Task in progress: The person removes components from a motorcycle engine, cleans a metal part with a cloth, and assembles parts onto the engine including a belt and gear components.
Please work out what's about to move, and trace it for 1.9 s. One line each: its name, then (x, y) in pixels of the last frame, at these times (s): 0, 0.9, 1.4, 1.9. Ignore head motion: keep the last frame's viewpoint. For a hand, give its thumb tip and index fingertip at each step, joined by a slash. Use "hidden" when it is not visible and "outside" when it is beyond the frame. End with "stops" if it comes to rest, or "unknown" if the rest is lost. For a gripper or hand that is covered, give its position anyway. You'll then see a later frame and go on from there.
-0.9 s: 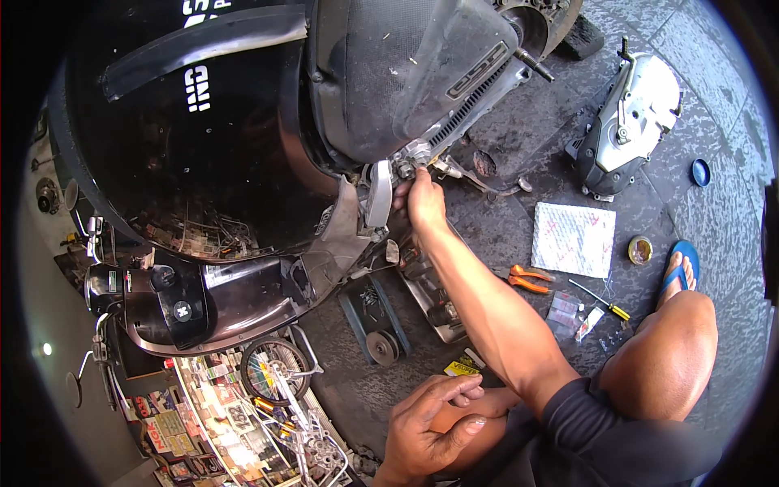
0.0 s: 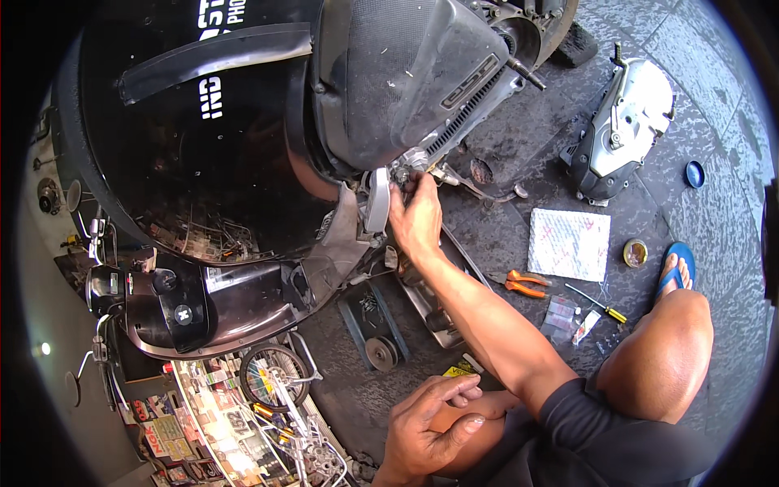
small dark metal gear part: (409, 185) (404, 179) (469, 178) (537, 205)
left hand: (485, 414)/(472, 375) (487, 411)/(475, 376) (460, 428)/(451, 386) (403, 358)/(409, 354)
right hand: (398, 188)/(411, 178) (397, 176)/(410, 180) (471, 184)/(480, 182) (524, 215)/(528, 216)

